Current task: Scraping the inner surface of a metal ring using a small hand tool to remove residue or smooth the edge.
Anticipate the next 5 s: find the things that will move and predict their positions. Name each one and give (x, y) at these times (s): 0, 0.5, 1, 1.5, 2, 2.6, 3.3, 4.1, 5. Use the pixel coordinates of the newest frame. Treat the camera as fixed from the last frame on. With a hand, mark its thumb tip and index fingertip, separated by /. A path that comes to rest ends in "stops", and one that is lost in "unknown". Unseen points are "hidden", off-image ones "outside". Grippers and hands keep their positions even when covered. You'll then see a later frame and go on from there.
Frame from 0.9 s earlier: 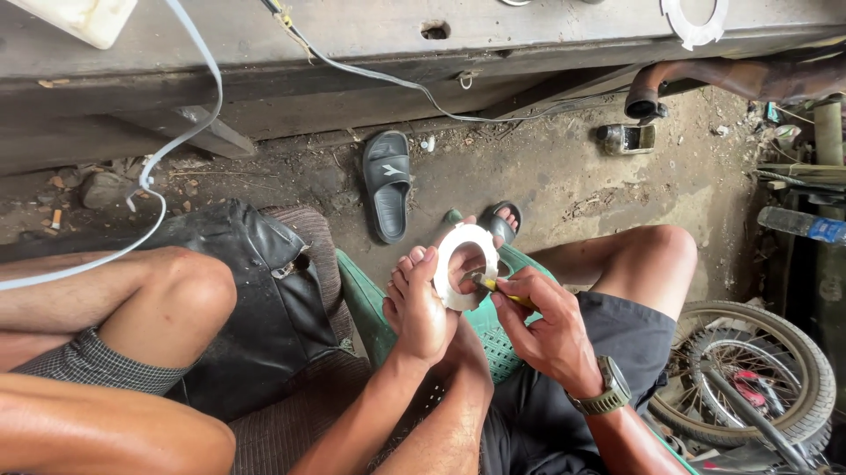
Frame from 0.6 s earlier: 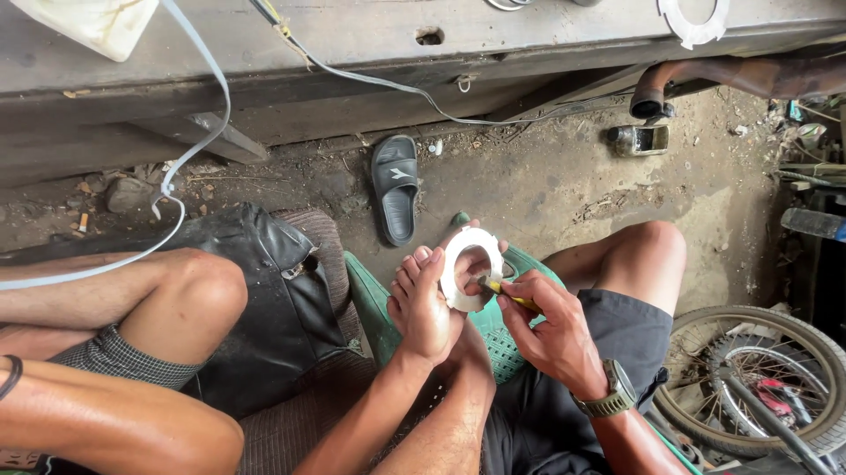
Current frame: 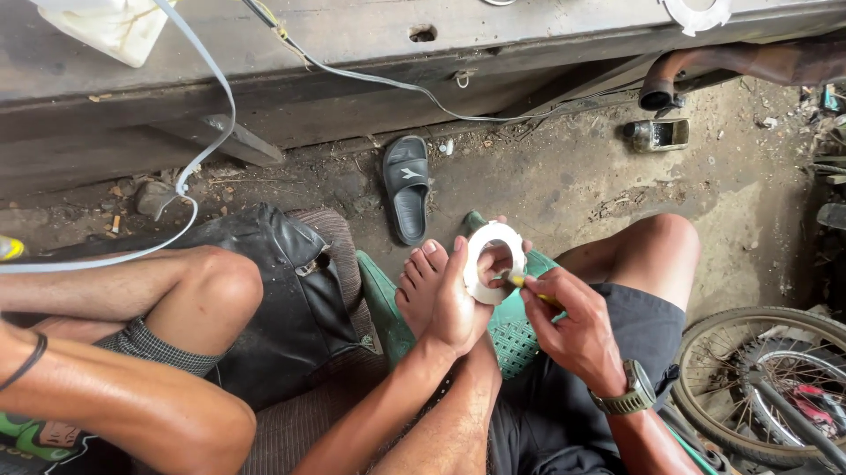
yellow utility knife: (541, 294) (538, 294) (540, 294) (539, 294) (539, 293) (543, 296) (550, 296) (566, 311) (568, 308)
left hand: (458, 240)/(475, 225) (457, 233)/(480, 221) (459, 231)/(489, 223) (458, 229)/(495, 227) (456, 232)/(499, 236) (462, 253)/(441, 252) (479, 238)/(519, 243) (466, 243)/(514, 223) (463, 245)/(514, 224)
right hand: (523, 292)/(525, 290) (519, 292)/(522, 292) (521, 294)/(524, 291) (521, 292)/(526, 289) (521, 291)/(526, 290) (524, 294)/(529, 291) (529, 293)/(535, 294) (534, 296)/(541, 306) (537, 296)/(542, 309)

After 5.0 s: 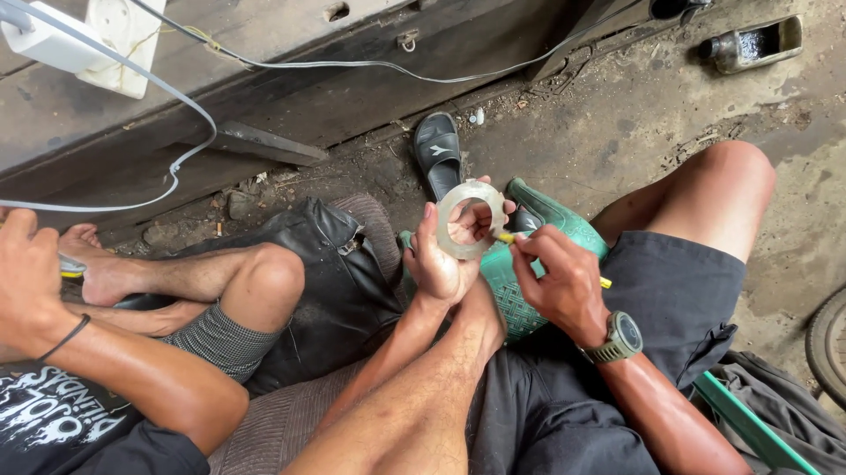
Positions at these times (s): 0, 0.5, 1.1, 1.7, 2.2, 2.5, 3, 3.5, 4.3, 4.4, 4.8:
yellow utility knife: (545, 257) (533, 270) (533, 273) (544, 263) (533, 275) (533, 275) (547, 265) (549, 262) (538, 271) (529, 272) (535, 263)
right hand: (510, 248)/(516, 260) (500, 255)/(507, 270) (498, 259)/(507, 272) (510, 249)/(516, 264) (500, 256)/(508, 273) (501, 257)/(509, 273) (509, 252)/(518, 270) (512, 249)/(519, 263) (498, 261)/(505, 274) (495, 262)/(502, 274) (500, 256)/(507, 269)

